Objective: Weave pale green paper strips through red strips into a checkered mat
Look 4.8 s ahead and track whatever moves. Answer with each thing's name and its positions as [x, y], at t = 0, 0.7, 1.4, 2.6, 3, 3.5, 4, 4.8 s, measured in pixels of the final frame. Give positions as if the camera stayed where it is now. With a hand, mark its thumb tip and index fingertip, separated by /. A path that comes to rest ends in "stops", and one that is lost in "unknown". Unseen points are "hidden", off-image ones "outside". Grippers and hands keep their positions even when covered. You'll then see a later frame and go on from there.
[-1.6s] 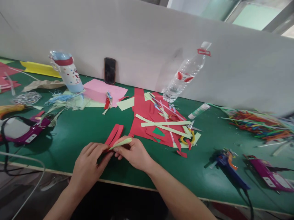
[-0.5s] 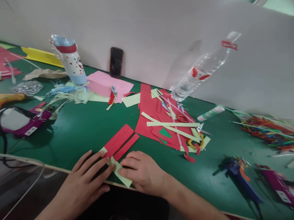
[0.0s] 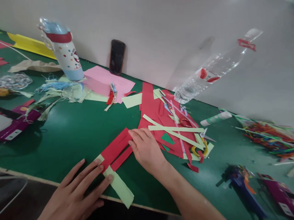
left hand: [108, 198]/[113, 178] [102, 186]/[113, 176] [104, 190]/[113, 178] [105, 190]/[114, 178] [106, 195]/[113, 179] [107, 193]/[113, 179] stops
right hand: [129, 141]/[126, 132] [135, 156]/[133, 158] [135, 139]/[133, 137] [124, 157]/[122, 151] [129, 147]/[125, 141] [118, 153]/[117, 136] [114, 185]/[121, 182] [119, 183]/[120, 182]

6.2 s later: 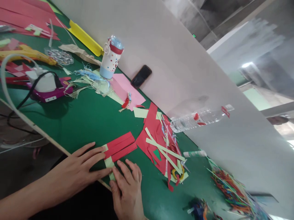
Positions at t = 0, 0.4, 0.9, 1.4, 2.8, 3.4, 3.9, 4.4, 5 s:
left hand: [98, 179]/[113, 170] [96, 180]/[109, 168] [95, 181]/[110, 169] [99, 179]/[110, 168] [96, 177]/[106, 165] [99, 191]/[111, 166] [101, 185]/[111, 166] [101, 183]/[111, 167] [96, 182]/[111, 166]
right hand: [115, 179]/[111, 168] [115, 179]/[111, 169] [114, 179]/[114, 167] [117, 180]/[117, 166] [114, 179]/[111, 172] [115, 180]/[112, 170] [95, 176]/[109, 146] [95, 181]/[106, 146] [117, 151]/[122, 135]

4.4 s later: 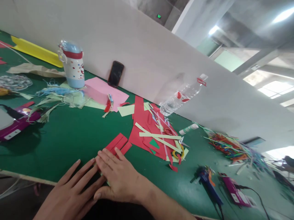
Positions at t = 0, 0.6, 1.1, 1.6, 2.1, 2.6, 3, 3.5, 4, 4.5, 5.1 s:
left hand: [102, 196]/[108, 176] [98, 197]/[108, 175] [111, 201]/[121, 189] [105, 207]/[113, 185] [98, 203]/[110, 175] [97, 195]/[109, 174] [102, 193]/[110, 175] [92, 188]/[109, 175] [91, 189]/[106, 175] stops
right hand: [91, 199]/[96, 158] [111, 158]/[112, 140] [112, 158]/[114, 139] unknown

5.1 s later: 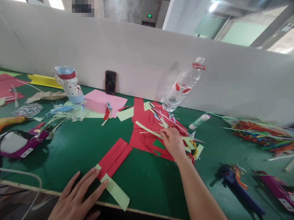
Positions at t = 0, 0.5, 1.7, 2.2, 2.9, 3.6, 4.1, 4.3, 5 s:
pale green paper strip: [165, 134] [167, 128] [160, 134] [155, 148] [146, 170] [129, 183] [129, 183] [130, 179] [131, 177]
right hand: [163, 132]/[160, 133] [167, 129]/[165, 128] [161, 137]/[159, 137] outside [141, 170]/[136, 173] [122, 192]/[123, 197] [120, 195]/[121, 198] [122, 188]/[122, 195] [120, 187]/[119, 191]

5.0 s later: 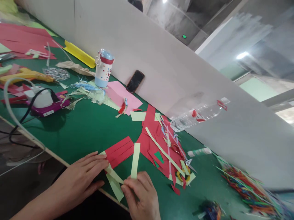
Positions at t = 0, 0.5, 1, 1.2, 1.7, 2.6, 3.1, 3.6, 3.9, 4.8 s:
pale green paper strip: [134, 177] [128, 186] [130, 178] [130, 172] [127, 167] [150, 184] [155, 180] [153, 177] [128, 156] [127, 130]
left hand: [100, 178]/[110, 165] [99, 181]/[111, 175] [98, 183]/[110, 177] [99, 183]/[111, 178] [94, 188]/[111, 180] [99, 191]/[115, 179] [115, 204]/[122, 174] [115, 203]/[124, 176] [113, 198]/[121, 176] [118, 197]/[123, 175]
right hand: [126, 183]/[124, 186] [121, 193]/[120, 196] [122, 186]/[121, 183] [122, 175]/[121, 172] [113, 175]/[120, 167] [146, 176]/[143, 171] [152, 175]/[148, 170] [148, 168]/[145, 160] [114, 153]/[122, 135] [111, 146]/[122, 128]

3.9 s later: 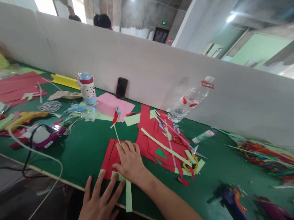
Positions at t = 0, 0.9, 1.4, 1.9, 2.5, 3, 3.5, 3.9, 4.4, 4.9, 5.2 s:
pale green paper strip: [126, 162] [120, 138] [130, 140] [132, 143] [124, 139] [123, 140] [124, 140] [124, 140] [115, 139] [114, 135] [139, 153]
left hand: [121, 204]/[124, 182] [124, 202]/[124, 181] [123, 198]/[124, 180] [123, 198]/[124, 180] [125, 199]/[125, 180] [128, 205]/[127, 178] [121, 209]/[122, 183] [119, 210]/[121, 184] [119, 206]/[121, 183] [119, 208]/[120, 183] [117, 216]/[120, 184]
right hand: [111, 163]/[116, 143] [107, 157]/[116, 137] [112, 145]/[120, 128] [116, 140]/[123, 127] [114, 155]/[121, 138] [114, 157]/[121, 139] unknown

